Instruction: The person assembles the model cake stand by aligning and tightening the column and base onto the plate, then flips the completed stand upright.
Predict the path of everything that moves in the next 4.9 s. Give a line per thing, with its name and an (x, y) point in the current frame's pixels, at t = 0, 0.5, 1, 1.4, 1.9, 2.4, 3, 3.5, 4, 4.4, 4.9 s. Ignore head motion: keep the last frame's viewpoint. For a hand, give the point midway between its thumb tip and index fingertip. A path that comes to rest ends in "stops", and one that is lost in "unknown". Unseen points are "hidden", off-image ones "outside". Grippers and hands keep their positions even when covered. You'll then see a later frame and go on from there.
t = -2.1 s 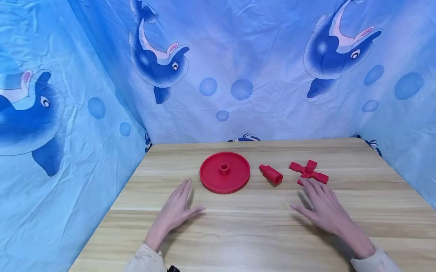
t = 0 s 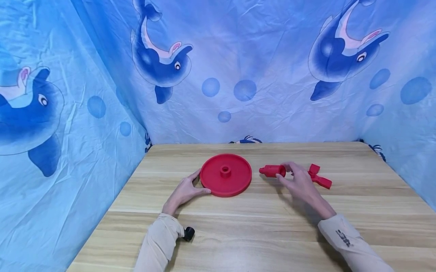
red cylindrical column: (272, 171) (259, 168) (247, 166) (239, 167) (235, 164) (230, 163) (227, 162) stops
right hand: (277, 172) (261, 168) (248, 166) (240, 166) (234, 163) (227, 159) (222, 157) stops

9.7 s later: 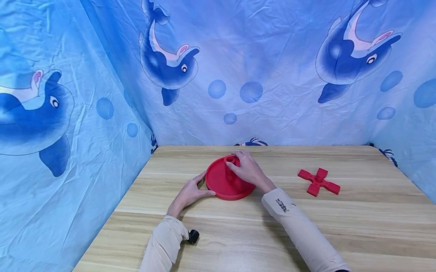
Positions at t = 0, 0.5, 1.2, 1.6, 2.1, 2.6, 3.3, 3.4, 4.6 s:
right hand: (225, 160) (225, 160) (225, 160) (225, 160) (225, 161) (226, 161) (243, 164) (248, 163) (296, 168)

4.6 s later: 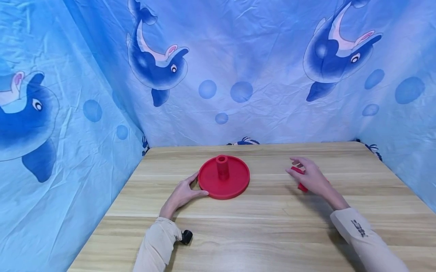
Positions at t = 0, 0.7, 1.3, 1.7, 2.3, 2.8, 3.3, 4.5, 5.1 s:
red cross-shaped base: (301, 175) (301, 175) (301, 175) (301, 175) (309, 176) (307, 175) (300, 172) (275, 167) (263, 167)
right hand: (287, 166) (314, 172) (322, 181) (322, 185) (322, 185) (321, 182) (313, 177) (289, 171) (277, 170)

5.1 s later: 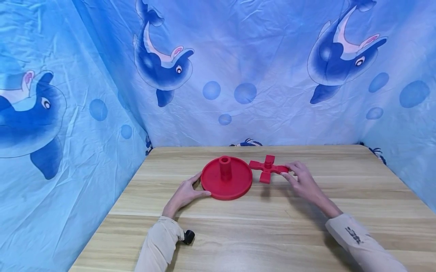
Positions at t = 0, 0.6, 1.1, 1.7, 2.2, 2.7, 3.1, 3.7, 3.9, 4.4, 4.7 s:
red cross-shaped base: (267, 168) (256, 170) (251, 171) (241, 170) (234, 168) (228, 166) (225, 162) (224, 156) stops
right hand: (280, 172) (268, 173) (262, 173) (253, 171) (245, 167) (239, 165) (236, 161) (234, 159) (233, 158) (229, 162) (230, 163)

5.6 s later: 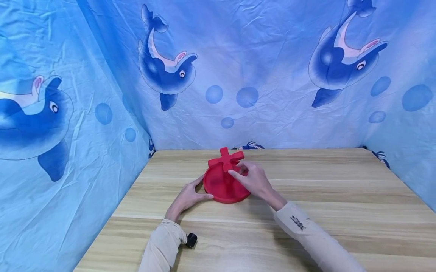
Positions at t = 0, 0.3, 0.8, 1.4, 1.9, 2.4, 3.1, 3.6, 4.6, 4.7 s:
right hand: (229, 171) (237, 161) (236, 155) (236, 165) (234, 168) (238, 160) (237, 163) (238, 160) (235, 167) (234, 169)

